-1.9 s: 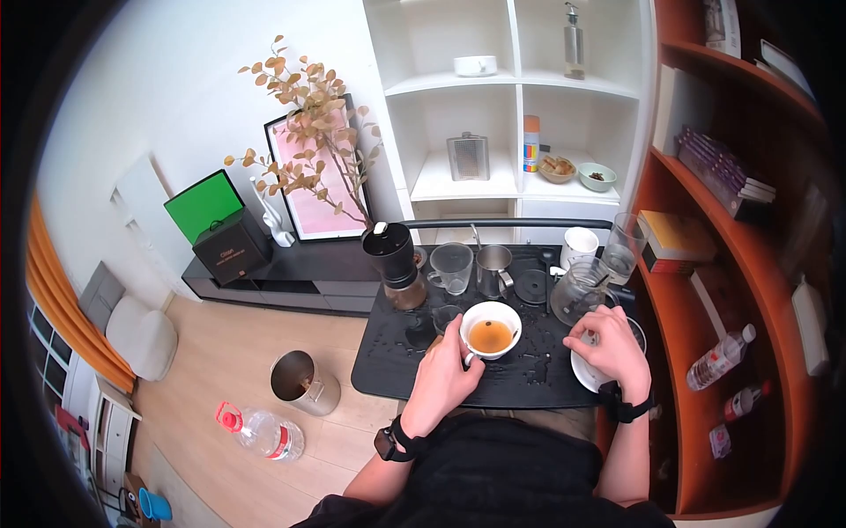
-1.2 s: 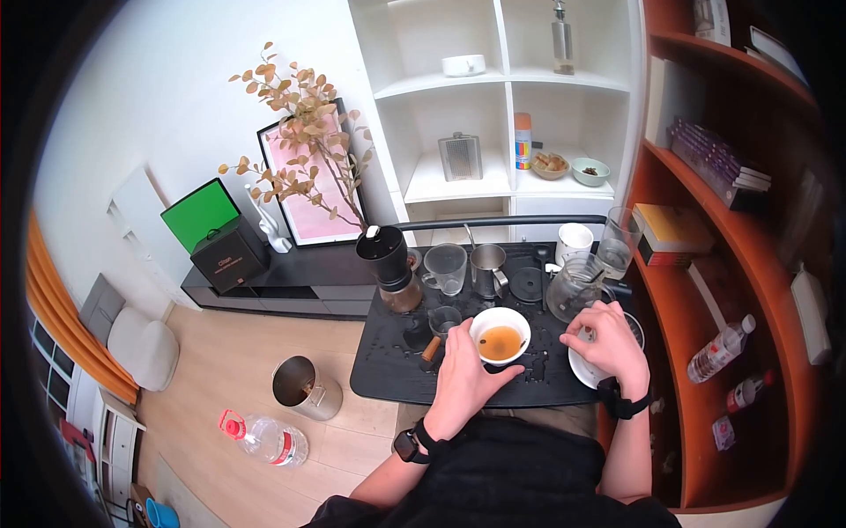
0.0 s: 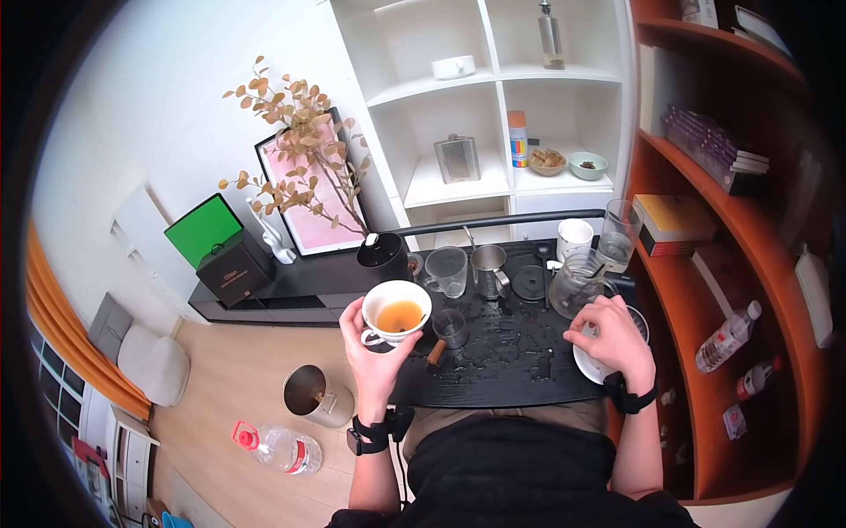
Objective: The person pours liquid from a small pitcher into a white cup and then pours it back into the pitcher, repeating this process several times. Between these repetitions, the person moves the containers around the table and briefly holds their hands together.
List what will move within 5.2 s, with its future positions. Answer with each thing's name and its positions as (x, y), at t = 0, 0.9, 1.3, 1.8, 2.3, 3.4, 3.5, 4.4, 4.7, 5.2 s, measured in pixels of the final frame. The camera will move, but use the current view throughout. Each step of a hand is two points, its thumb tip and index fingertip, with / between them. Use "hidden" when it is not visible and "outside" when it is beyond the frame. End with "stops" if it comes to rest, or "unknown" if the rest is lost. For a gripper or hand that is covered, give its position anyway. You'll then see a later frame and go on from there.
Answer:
white teacup: (397, 313) (410, 318) (415, 319) (428, 315) (432, 314) (496, 325) (507, 328) (499, 320) stops
left hand: (418, 332)/(363, 298) (427, 338)/(387, 296) (426, 342)/(396, 292) (421, 346)/(422, 293) (419, 339)/(435, 291) (514, 346)/(470, 307) (523, 349)/(482, 311) (507, 349)/(469, 308) (452, 353)/(424, 328) (438, 343)/(435, 353)

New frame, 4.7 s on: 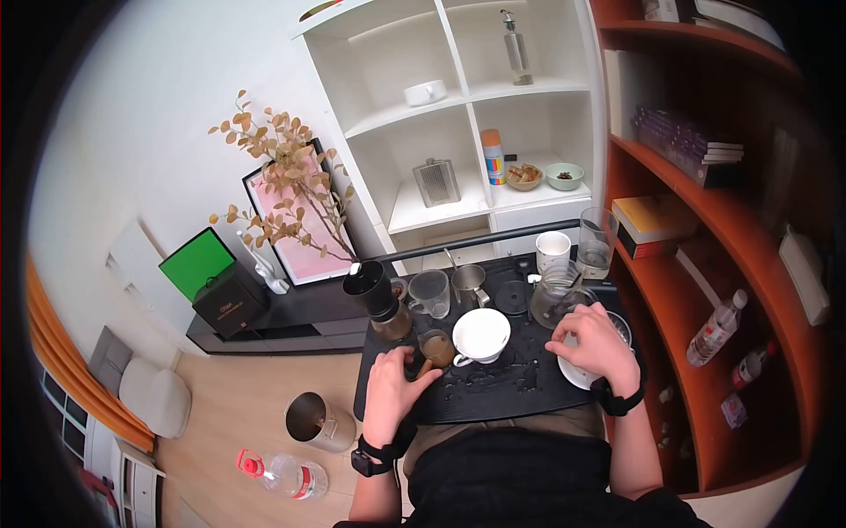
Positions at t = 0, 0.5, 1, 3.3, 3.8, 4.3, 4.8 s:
small glass pitcher with wooden handle: (436, 347) (435, 347) (428, 335) (465, 321) (443, 319) (429, 342) (432, 346)
left hand: (439, 371)/(411, 349) (426, 363)/(424, 372) (416, 351)/(415, 358) (446, 347)/(445, 335) (425, 343)/(420, 335) (409, 353)/(411, 360) (418, 361)/(408, 369)

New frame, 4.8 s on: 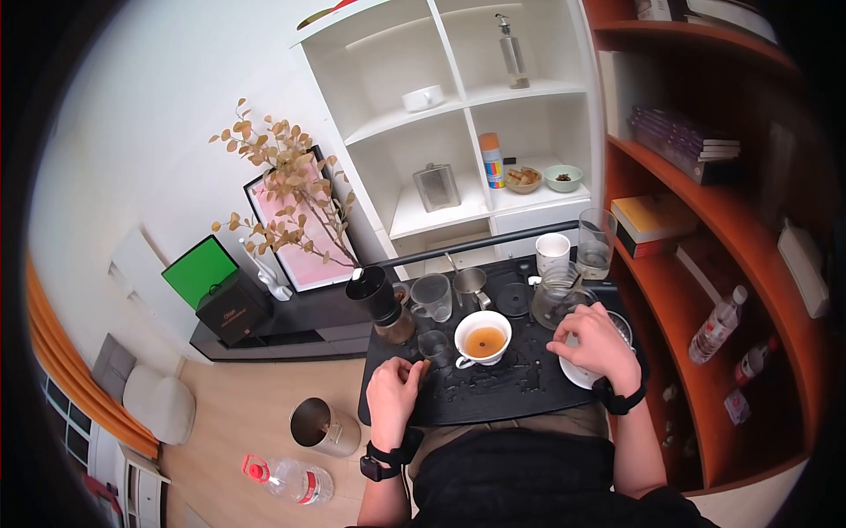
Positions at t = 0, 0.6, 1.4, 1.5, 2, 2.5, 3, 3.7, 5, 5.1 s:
white teacup: (482, 339) (485, 338) (483, 340) (475, 337) (389, 330) (392, 339) (398, 344) (403, 344) (412, 328) (410, 328)
left hand: (420, 364)/(411, 372) (500, 365)/(460, 310) (495, 364)/(459, 309) (489, 360)/(447, 308) (412, 348)/(359, 312) (412, 353)/(363, 327) (418, 357)/(373, 327) (418, 360)/(391, 315) (418, 352)/(415, 297) (417, 349)/(408, 299)

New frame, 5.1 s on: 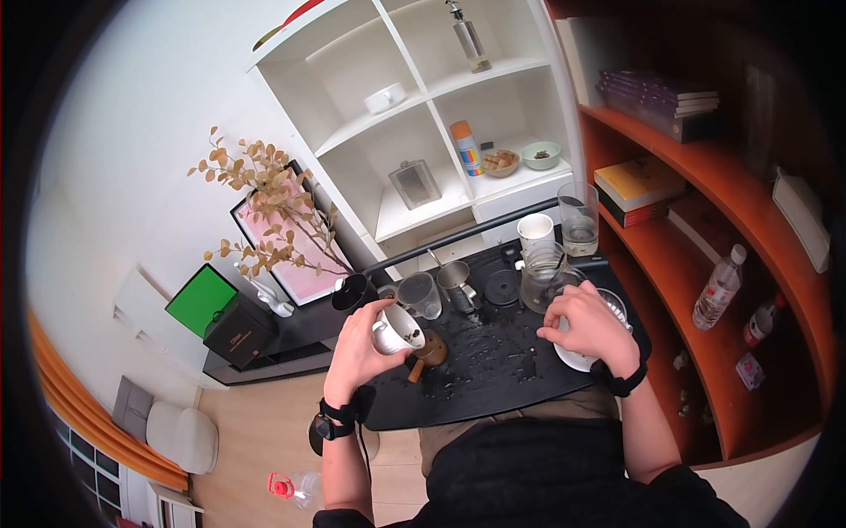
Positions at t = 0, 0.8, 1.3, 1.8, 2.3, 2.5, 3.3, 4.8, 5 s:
white teacup: (398, 331) (462, 334) stops
small glass pitcher with wooden handle: (431, 348) (431, 348) (431, 348) (431, 348) (427, 348) (425, 346) (419, 326) (438, 323) (440, 323)
left hand: (406, 352)/(391, 302) (473, 355)/(440, 314) (478, 357)/(443, 316) (405, 351)/(402, 354) (420, 360)/(422, 374) (414, 358)/(422, 371) (407, 340)/(410, 350) (431, 343)/(423, 344) (434, 346)/(424, 345)

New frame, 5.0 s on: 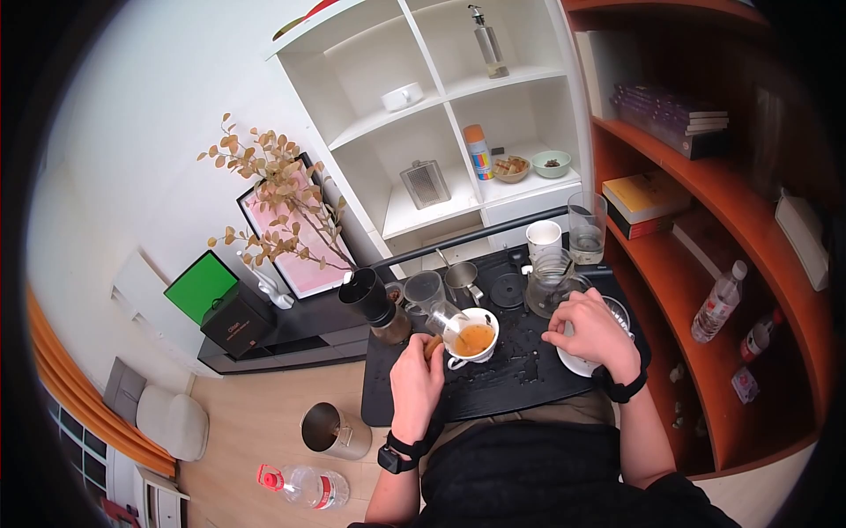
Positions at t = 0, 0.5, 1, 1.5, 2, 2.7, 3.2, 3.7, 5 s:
small glass pitcher with wooden handle: (447, 321) (444, 320) (415, 336) (430, 349) stops
left hand: (440, 344)/(430, 342) (433, 343)/(425, 341) (398, 345)/(406, 357) (409, 355)/(418, 373) (423, 366)/(419, 380) (420, 364)/(411, 372) (422, 366)/(413, 370) (430, 374)/(417, 371) (432, 373)/(417, 370)

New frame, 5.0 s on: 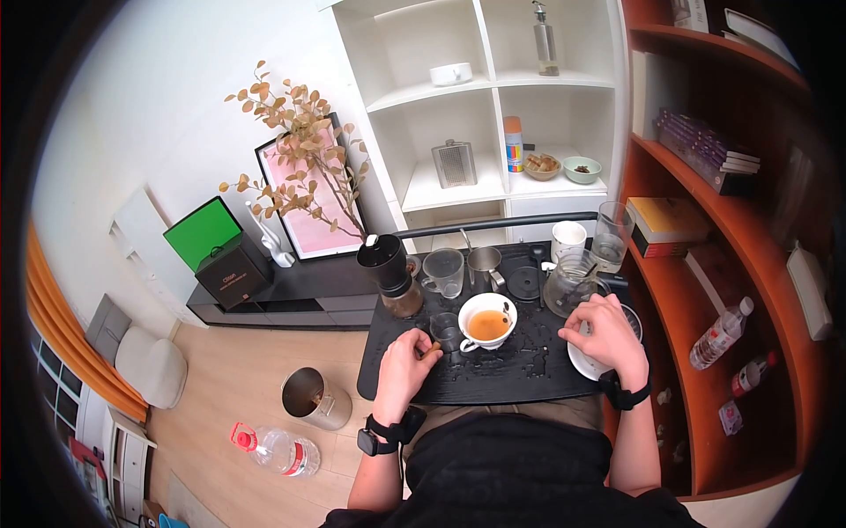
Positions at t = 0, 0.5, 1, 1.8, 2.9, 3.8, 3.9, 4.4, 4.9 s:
white teacup: (488, 321) (488, 321) (488, 321) (490, 319) (398, 306) (414, 318) (414, 317) (422, 315) (431, 309)
left hand: (440, 352)/(426, 348) (443, 348)/(431, 343) (464, 344)/(460, 346) (504, 346)/(473, 286) (422, 322)/(373, 289) (424, 343)/(400, 296) (423, 342)/(401, 290) (419, 341)/(418, 287) (417, 326)/(449, 285)

